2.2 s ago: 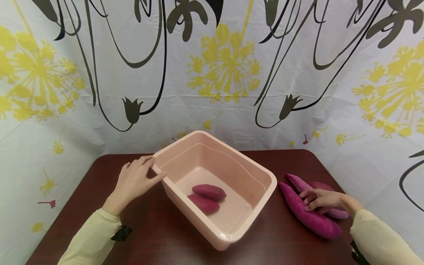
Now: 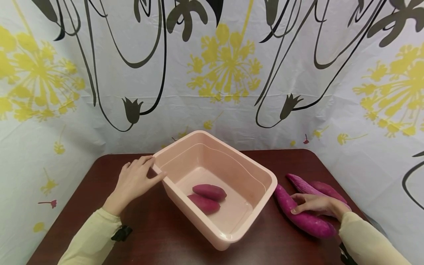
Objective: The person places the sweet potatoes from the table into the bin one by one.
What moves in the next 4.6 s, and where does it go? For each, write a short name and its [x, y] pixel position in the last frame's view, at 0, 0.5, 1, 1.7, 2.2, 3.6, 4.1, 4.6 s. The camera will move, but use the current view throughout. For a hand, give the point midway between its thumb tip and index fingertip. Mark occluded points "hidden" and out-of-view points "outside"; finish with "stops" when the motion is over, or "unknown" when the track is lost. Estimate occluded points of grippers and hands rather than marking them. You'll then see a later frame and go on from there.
large dark magenta sweet potato: [303, 217] [306, 210] [312, 200] [318, 184] [319, 174] [283, 146] [262, 144] [242, 141]
right hand: [294, 206] [300, 200] [308, 190] [312, 174] [313, 162] [278, 138] [259, 136] [238, 135]

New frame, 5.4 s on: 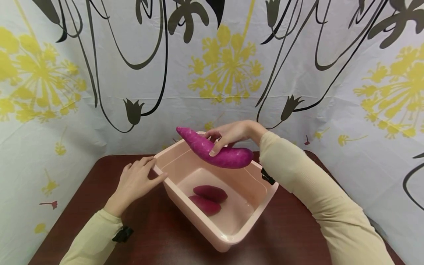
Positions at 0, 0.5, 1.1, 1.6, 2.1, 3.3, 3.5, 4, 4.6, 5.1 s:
large dark magenta sweet potato: [214, 152] [205, 163] [202, 179] [203, 195] [207, 200] [211, 214] stops
right hand: [210, 148] [200, 160] [199, 177] [198, 194] [199, 201] [197, 189] [199, 183] [204, 170] [221, 157] [248, 149]

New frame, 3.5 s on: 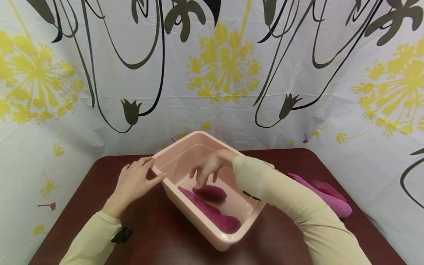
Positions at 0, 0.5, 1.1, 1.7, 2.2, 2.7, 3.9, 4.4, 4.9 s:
large light purple sweet potato: [321, 197] [321, 197] [321, 197] [321, 197] [321, 197] [321, 197] [321, 197] [314, 198] [312, 201]
right hand: [197, 183] [202, 170] [219, 156] [246, 148] [269, 150] [287, 158] [311, 184] [318, 191] [315, 196]

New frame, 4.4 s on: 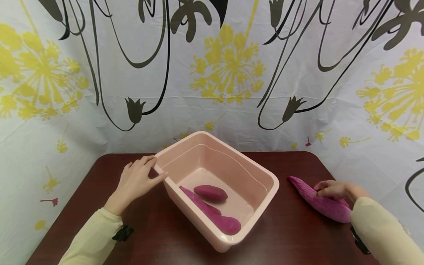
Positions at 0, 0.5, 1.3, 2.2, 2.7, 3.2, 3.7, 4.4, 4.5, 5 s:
large light purple sweet potato: [321, 202] [319, 205] [312, 209] [306, 211] [300, 212] [300, 209] [303, 199] [308, 185] [308, 182] [307, 170]
right hand: [320, 195] [317, 200] [309, 200] [300, 203] [294, 203] [293, 199] [297, 191] [303, 175] [303, 172] [302, 162]

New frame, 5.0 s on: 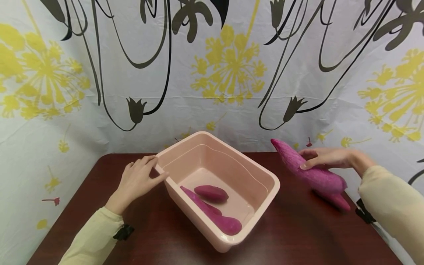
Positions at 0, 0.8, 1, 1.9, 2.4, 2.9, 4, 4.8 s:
large light purple sweet potato: [307, 171] [298, 157] [294, 154] [269, 148] [249, 148] [232, 149] [210, 160] [205, 177]
right hand: [302, 162] [293, 149] [289, 146] [264, 142] [245, 141] [228, 145] [206, 157] [203, 175]

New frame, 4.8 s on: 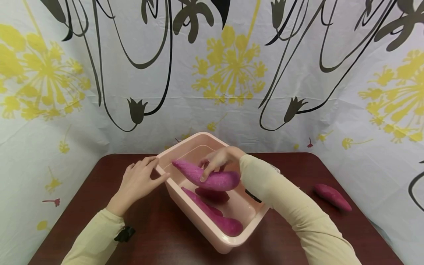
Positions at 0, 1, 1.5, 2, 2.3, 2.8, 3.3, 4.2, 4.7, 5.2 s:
large light purple sweet potato: [206, 177] [209, 194] [203, 193] stops
right hand: [204, 176] [208, 191] [205, 189] [204, 186] [203, 179] [207, 168] [223, 160] [257, 152] [275, 152] [294, 157]

